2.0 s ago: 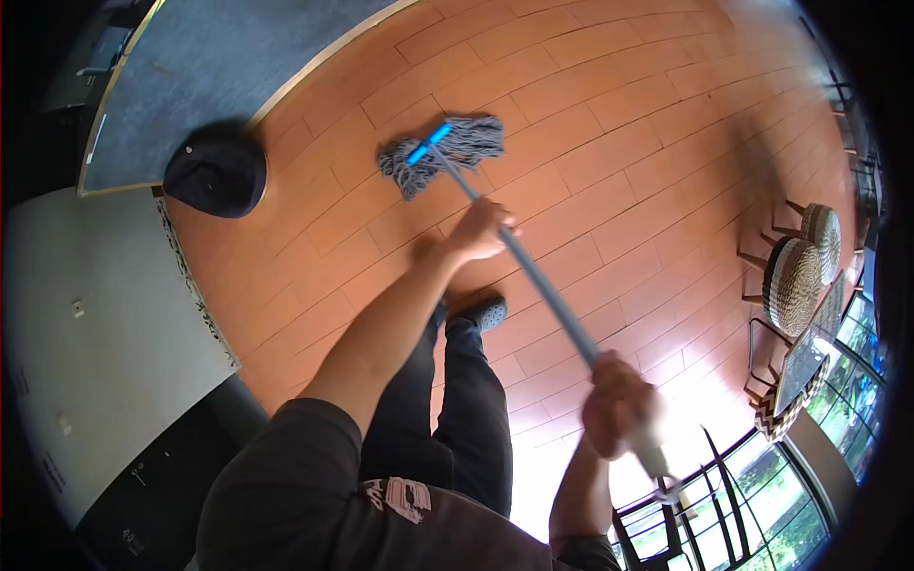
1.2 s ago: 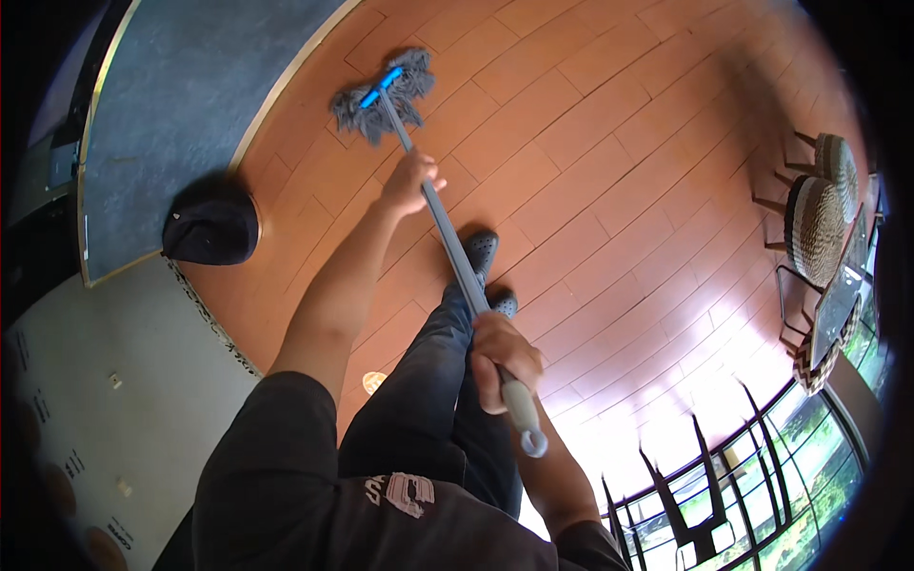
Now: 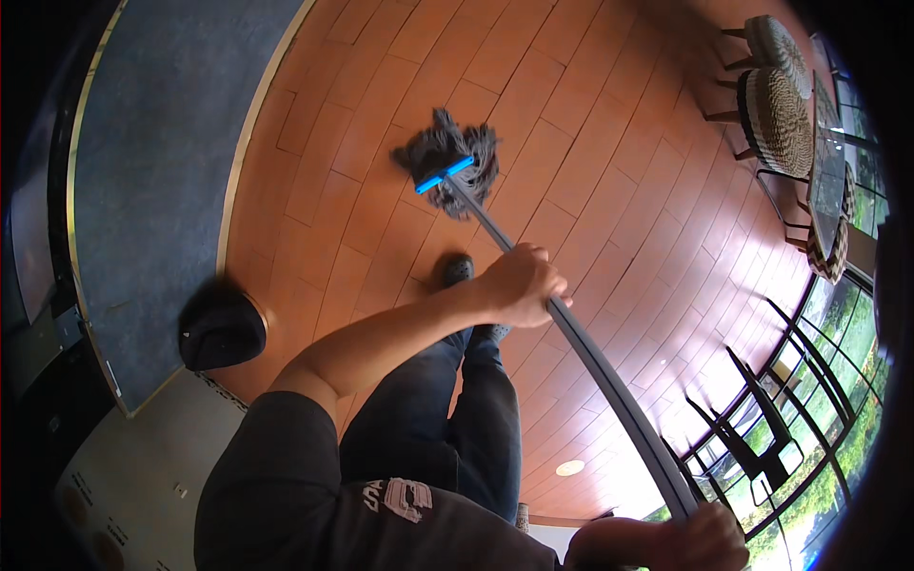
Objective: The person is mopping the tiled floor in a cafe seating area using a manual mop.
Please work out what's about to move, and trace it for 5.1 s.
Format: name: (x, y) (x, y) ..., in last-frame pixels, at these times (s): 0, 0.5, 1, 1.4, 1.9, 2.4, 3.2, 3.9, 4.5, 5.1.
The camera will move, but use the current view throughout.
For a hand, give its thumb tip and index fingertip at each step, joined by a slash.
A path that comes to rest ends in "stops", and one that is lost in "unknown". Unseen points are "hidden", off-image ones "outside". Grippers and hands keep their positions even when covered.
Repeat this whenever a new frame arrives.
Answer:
gray string mop with blue clamp: (500, 240) (502, 201) (543, 267) (520, 279) (520, 266) (548, 253) (580, 330) (584, 339) (634, 276) (671, 283)
left hand: (565, 303)/(537, 300) (499, 170)/(477, 170) (535, 234)/(525, 231) (514, 255)/(509, 251) (508, 227)/(512, 228) (540, 300)/(538, 299) (554, 375)/(564, 372) (557, 417)/(560, 415) (597, 315)/(602, 320) (644, 315)/(647, 310)
right hand: outside/(689, 570) (553, 372)/(557, 377) (540, 456)/(551, 452) (531, 443)/(524, 409) (514, 415)/(505, 412) (532, 473)/(522, 467) (551, 514)/(544, 521) (530, 542)/(521, 540) (563, 460)/(553, 455) (614, 431)/(603, 427)

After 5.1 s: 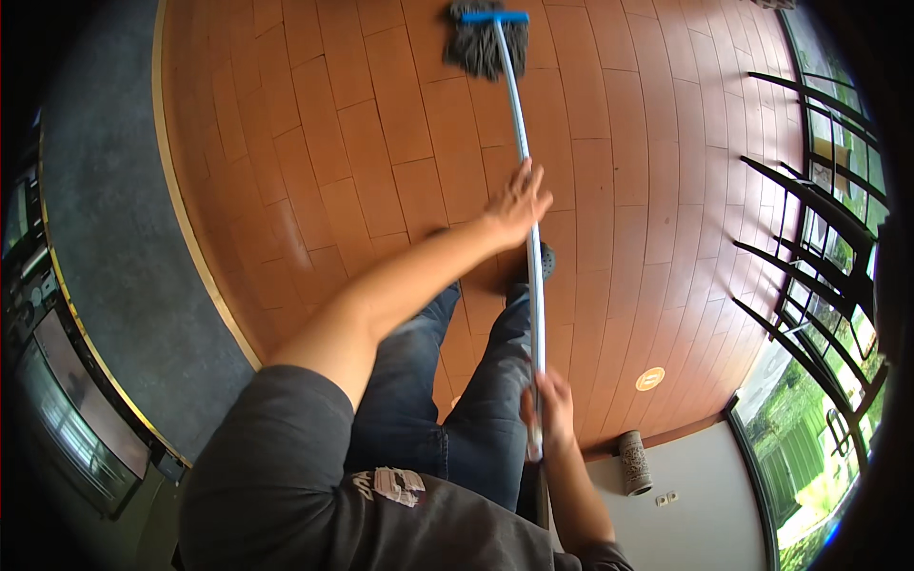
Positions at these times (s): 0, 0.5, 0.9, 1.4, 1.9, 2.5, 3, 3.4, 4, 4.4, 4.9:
gray string mop with blue clamp: (524, 154) (593, 204) (617, 196) (619, 181) (536, 237) (518, 311) (408, 302) (560, 329) (555, 314) (574, 324) (574, 338)
left hand: (535, 208)/(539, 199) (599, 283)/(609, 271) (612, 258)/(629, 239) (637, 266)/(643, 250) (590, 278)/(595, 275) (601, 356)/(601, 359) (461, 306)/(461, 310) (625, 374)/(625, 373) (610, 356)/(607, 355) (611, 359)/(607, 361) (597, 387)/(595, 387)
right hand: (541, 372)/(529, 371) (617, 392)/(604, 378) (639, 377)/(636, 392) (659, 327)/(644, 319) (681, 373)/(672, 373) (690, 449)/(685, 447) (554, 398)/(553, 395) (684, 465)/(678, 465) (668, 446)/(663, 451) (656, 458)/(650, 464) (626, 483)/(622, 488)

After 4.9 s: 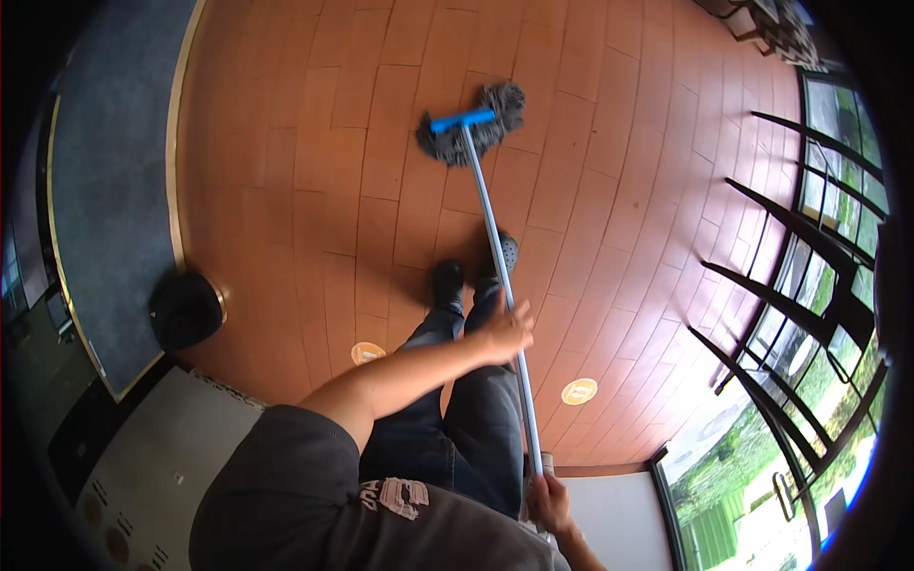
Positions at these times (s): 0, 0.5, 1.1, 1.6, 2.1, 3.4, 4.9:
gray string mop with blue clamp: (501, 268) (529, 228) (558, 317) (579, 212) (475, 306) (339, 348) (471, 369)
left hand: (517, 344)/(514, 345) (535, 282)/(530, 279) (560, 391)/(567, 383) (576, 260)/(582, 247) (536, 353)/(530, 337) (333, 336)/(326, 328) (557, 401)/(558, 392)
right hand: (536, 476)/(528, 483) (520, 426)/(512, 441) (562, 508)/(553, 515) (605, 394)/(591, 393) (626, 439)/(624, 437) (392, 385)/(402, 385) (628, 469)/(631, 456)

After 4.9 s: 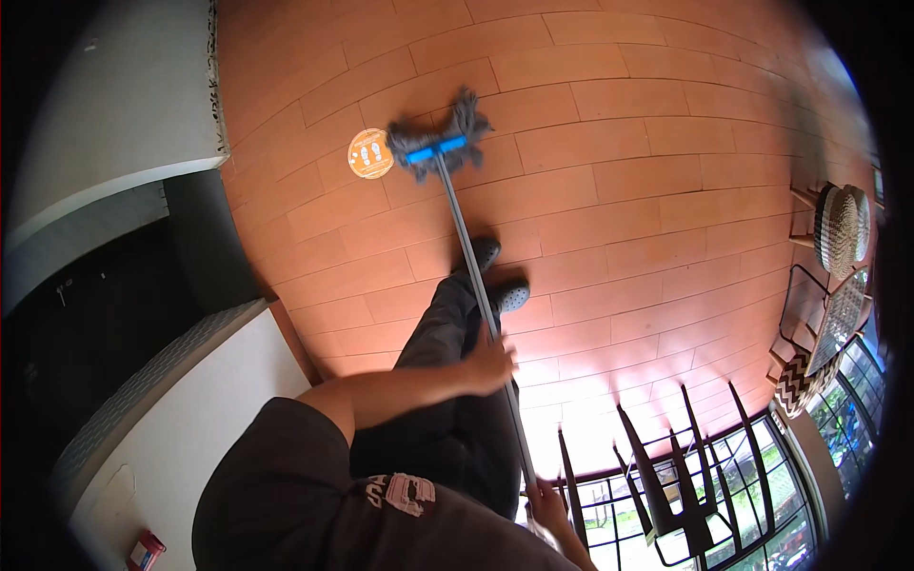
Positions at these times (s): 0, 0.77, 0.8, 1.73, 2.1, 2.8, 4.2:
gray string mop with blue clamp: (474, 271) (459, 266) (465, 273) (519, 255) (502, 254) (488, 232) (556, 330)
left hand: (507, 376)/(507, 370) (479, 345)/(476, 346) (486, 367)/(482, 367) (503, 335)/(511, 337) (485, 352)/(492, 342) (487, 203)/(483, 202) (523, 366)/(521, 363)
right hand: (524, 490)/(526, 480) (500, 463)/(497, 458) (503, 481)/(498, 477) (453, 517)/(452, 511) (447, 518)/(457, 514) (478, 361)/(463, 373) (446, 488)/(434, 486)

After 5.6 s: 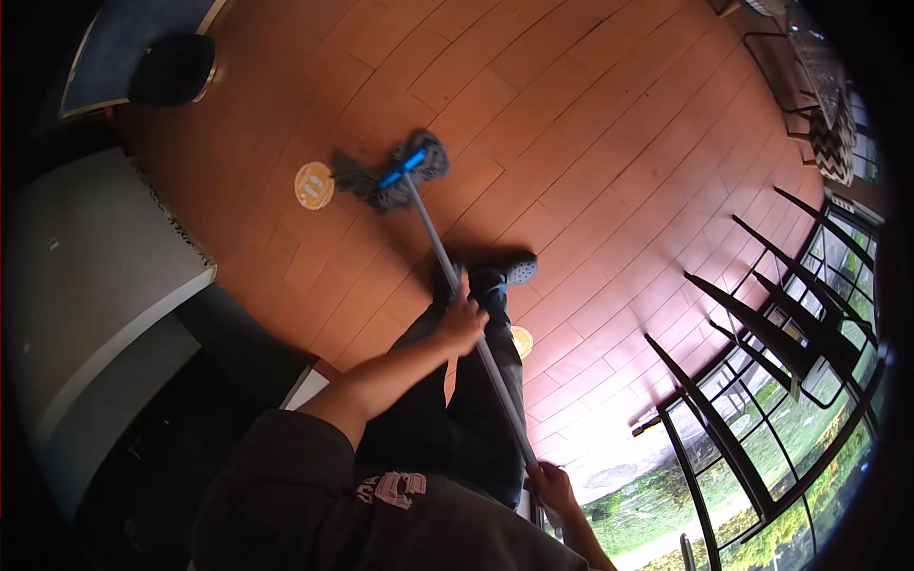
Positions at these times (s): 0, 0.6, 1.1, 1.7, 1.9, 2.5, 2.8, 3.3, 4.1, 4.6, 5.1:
gray string mop with blue clamp: (488, 264) (551, 265) (604, 212) (638, 174) (644, 199) (707, 192) (730, 162) (733, 190) (731, 161) (742, 119) (747, 125)
left hand: (478, 328)/(476, 324) (544, 231)/(548, 228) (573, 245)/(576, 240) (614, 218)/(615, 213) (634, 188)/(635, 186) (705, 254)/(705, 255) (702, 195)/(705, 187) (712, 239)/(707, 234) (711, 217)/(711, 216) (722, 107)/(718, 107) (738, 164)/(738, 163)
right hand: (529, 465)/(526, 476) (542, 398)/(527, 404) (582, 400)/(568, 412) (631, 362)/(617, 379) (644, 340)/(632, 356) (671, 429)/(661, 435) (728, 246)/(719, 257) (739, 313)/(730, 323) (765, 308)/(757, 316) (771, 172)/(765, 173) (781, 233)/(772, 231)

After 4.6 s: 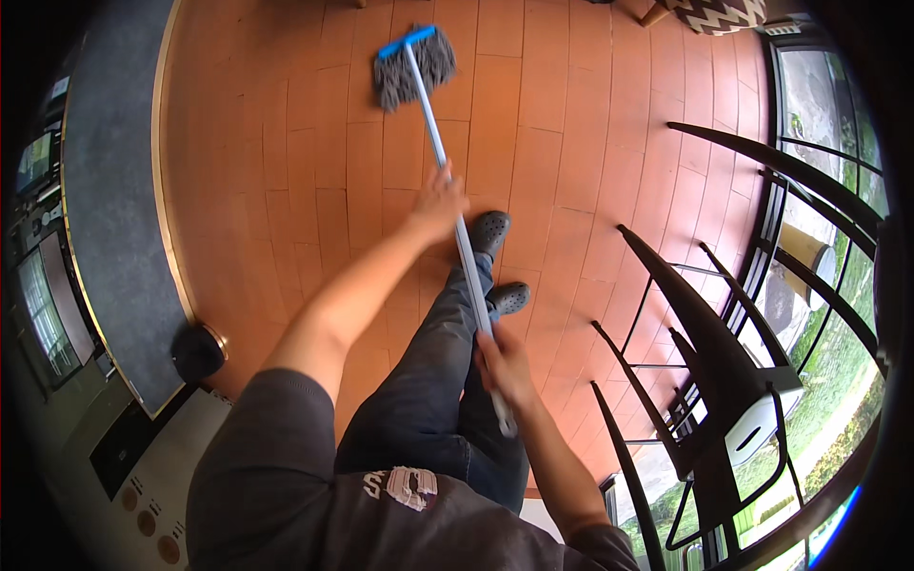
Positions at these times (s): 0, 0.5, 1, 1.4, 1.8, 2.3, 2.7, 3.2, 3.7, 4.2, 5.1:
gray string mop with blue clamp: (461, 231) (490, 207) (492, 181) (514, 232) (510, 178) (534, 264) (545, 181) (583, 247) (636, 129) (681, 138) (711, 145)
left hand: (456, 208)/(455, 209) (502, 278)/(505, 273) (482, 159)/(486, 164) (510, 328)/(510, 328) (503, 148)/(506, 154) (523, 371)/(521, 368) (541, 159)/(544, 164) (553, 324)/(558, 319) (600, 170)/(601, 176) (649, 178)/(648, 180) (683, 191)/(685, 191)
right hand: (483, 332)/(476, 339) (518, 404)/(510, 400) (499, 284)/(491, 285) (516, 462)/(507, 449) (508, 283)/(497, 269) (507, 503)/(499, 489) (531, 291)/(520, 280) (541, 452)/(531, 436) (609, 304)/(594, 304) (656, 298)/(645, 311) (676, 261)/(664, 268)

